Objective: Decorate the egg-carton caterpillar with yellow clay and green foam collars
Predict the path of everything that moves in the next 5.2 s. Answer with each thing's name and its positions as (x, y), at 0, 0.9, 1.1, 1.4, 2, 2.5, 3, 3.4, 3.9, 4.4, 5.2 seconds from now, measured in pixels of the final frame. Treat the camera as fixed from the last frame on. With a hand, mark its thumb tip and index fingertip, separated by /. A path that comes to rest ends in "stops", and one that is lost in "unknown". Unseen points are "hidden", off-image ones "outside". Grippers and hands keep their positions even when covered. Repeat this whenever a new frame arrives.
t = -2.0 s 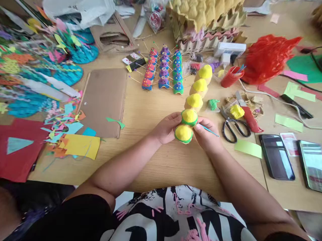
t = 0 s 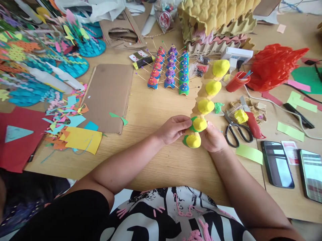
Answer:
yellow egg-carton caterpillar: (204, 106) (206, 110) (205, 109) (200, 103) (199, 102) stops
left hand: (192, 121)/(192, 124) (192, 117)/(191, 126) (193, 117)/(192, 125) (189, 112)/(195, 117) (190, 113)/(197, 116) (190, 112)/(197, 116) (188, 111)/(197, 114) stops
right hand: (206, 121)/(197, 124) (204, 121)/(195, 122) (204, 120)/(196, 122) (201, 122)/(198, 125) (204, 120)/(200, 123) (202, 121)/(199, 124) (199, 122)/(198, 124) (197, 124)/(196, 122) (195, 126)/(194, 126) stops

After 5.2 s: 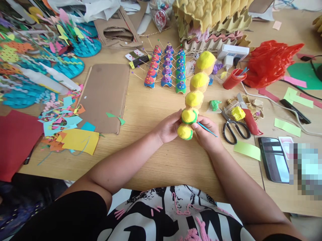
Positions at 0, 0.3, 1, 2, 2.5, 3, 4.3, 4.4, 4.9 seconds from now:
thin blue sculpting tool: (207, 129) (209, 130) (211, 128) (217, 127) (216, 127) hidden (215, 128) (216, 129) (212, 128)
left hand: (183, 108)/(194, 112) (184, 109)/(195, 114) (185, 109)/(193, 116) (193, 121)/(192, 126) (192, 123)/(191, 125) (191, 119)/(193, 123) (189, 115)/(189, 121) stops
right hand: (192, 124)/(191, 124) (194, 123)/(192, 125) (195, 122)/(196, 121) (203, 120)/(200, 122) (200, 122)/(198, 122) unknown

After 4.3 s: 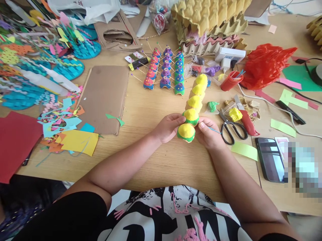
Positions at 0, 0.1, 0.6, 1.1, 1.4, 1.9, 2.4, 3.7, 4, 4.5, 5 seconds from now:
yellow egg-carton caterpillar: (194, 103) (194, 103) (194, 104) (193, 104) (194, 104) (194, 105) (196, 103) (198, 108) stops
thin blue sculpting tool: (212, 129) (213, 129) (210, 129) (208, 128) (210, 129) (210, 129) (207, 132) (206, 133) (204, 133) (205, 134) (204, 129)
left hand: (186, 116)/(188, 122) (186, 116)/(187, 122) (186, 116)/(186, 122) (185, 115)/(185, 122) (186, 115)/(185, 123) (188, 118)/(188, 123) (186, 113)/(186, 119) (187, 116)/(188, 121) (187, 117)/(187, 122) (187, 116)/(185, 124) (189, 119)/(183, 127)
right hand: (199, 124)/(195, 122) (199, 123)/(195, 123) (194, 125)/(194, 124) (192, 126)/(192, 126) (193, 125)/(193, 126) (191, 126)/(193, 128) (189, 125)/(192, 127) (186, 129)/(191, 116) stops

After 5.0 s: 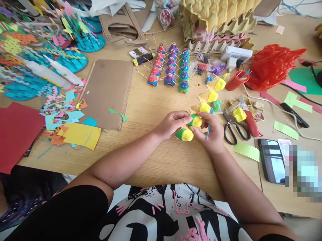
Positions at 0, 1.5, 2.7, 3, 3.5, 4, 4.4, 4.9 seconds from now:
yellow egg-carton caterpillar: (204, 107) (202, 107) (202, 103) (200, 99) (201, 99) (198, 100) (201, 101) (207, 99)
thin blue sculpting tool: (209, 128) (208, 127) (215, 130) (212, 130) (217, 129) (218, 128) (218, 128) hidden
left hand: (194, 117)/(187, 125) (195, 116)/(189, 125) (188, 106)/(191, 115) (188, 104)/(190, 115) (191, 109)/(195, 115) (194, 117)/(195, 119) (190, 112)/(190, 119) (191, 110)/(190, 110)
right hand: (188, 128)/(195, 115) (188, 126)/(194, 113) (205, 122)/(202, 121) (201, 118)/(197, 121) (203, 116)/(203, 125) (204, 116)/(205, 127) (206, 117)/(204, 126) (210, 114)/(209, 125)

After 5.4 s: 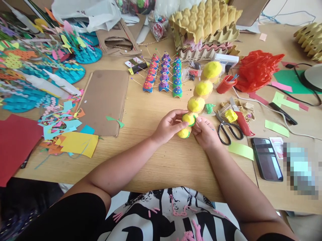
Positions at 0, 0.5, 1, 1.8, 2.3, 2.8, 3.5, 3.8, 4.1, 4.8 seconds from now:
yellow egg-carton caterpillar: (196, 104) (199, 107) (196, 106) (194, 104) (194, 104) (195, 104) (193, 105) (194, 111) (189, 116) (189, 113)
thin blue sculpting tool: hidden hidden hidden (206, 128) (205, 128) (210, 130) (204, 128) (212, 122) (205, 123) (212, 118)
left hand: (189, 123)/(187, 113) (190, 127)/(189, 115) (188, 120)/(187, 114) (185, 115)/(185, 112) (184, 115)/(184, 112) (186, 119)/(186, 113) (185, 117)/(185, 113) (191, 123)/(188, 119) (191, 126)/(187, 120) (182, 120)/(184, 118)
right hand: (197, 116)/(200, 127) (199, 117)/(202, 128) (199, 116)/(202, 129) (193, 120)/(193, 125) (192, 120)/(191, 124) (195, 118)/(196, 126) (191, 121)/(194, 128) (207, 111)/(203, 116) (198, 113)/(198, 119) (209, 116)/(208, 111)

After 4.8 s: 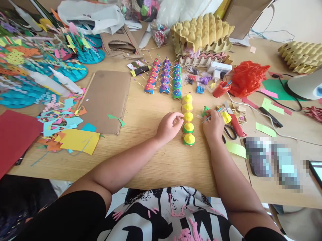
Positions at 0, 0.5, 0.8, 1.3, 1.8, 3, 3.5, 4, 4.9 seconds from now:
thin blue sculpting tool: (208, 119) (201, 126) (197, 127) (197, 124) (196, 121) (199, 120) (199, 120) (198, 120) (198, 124)
small bag of green clay: (206, 111) (196, 115) (197, 115) (200, 125) (195, 126) (194, 127) (192, 127) (193, 127) (193, 116)
left hand: (181, 121)/(183, 118) (188, 122)/(186, 121) (185, 120)/(185, 121) (186, 122)/(183, 124) (184, 120)/(183, 124) (184, 120)/(184, 124) (183, 119)/(184, 123) (184, 123)/(185, 124) (188, 124)/(187, 124)
right hand: (206, 118)/(205, 113) (194, 122)/(191, 120) (190, 123)/(187, 122) (183, 128)/(185, 116) (179, 133)/(185, 115) (179, 132)/(187, 115) (179, 133)/(186, 116) (179, 133)/(186, 116) (182, 126)/(189, 125)

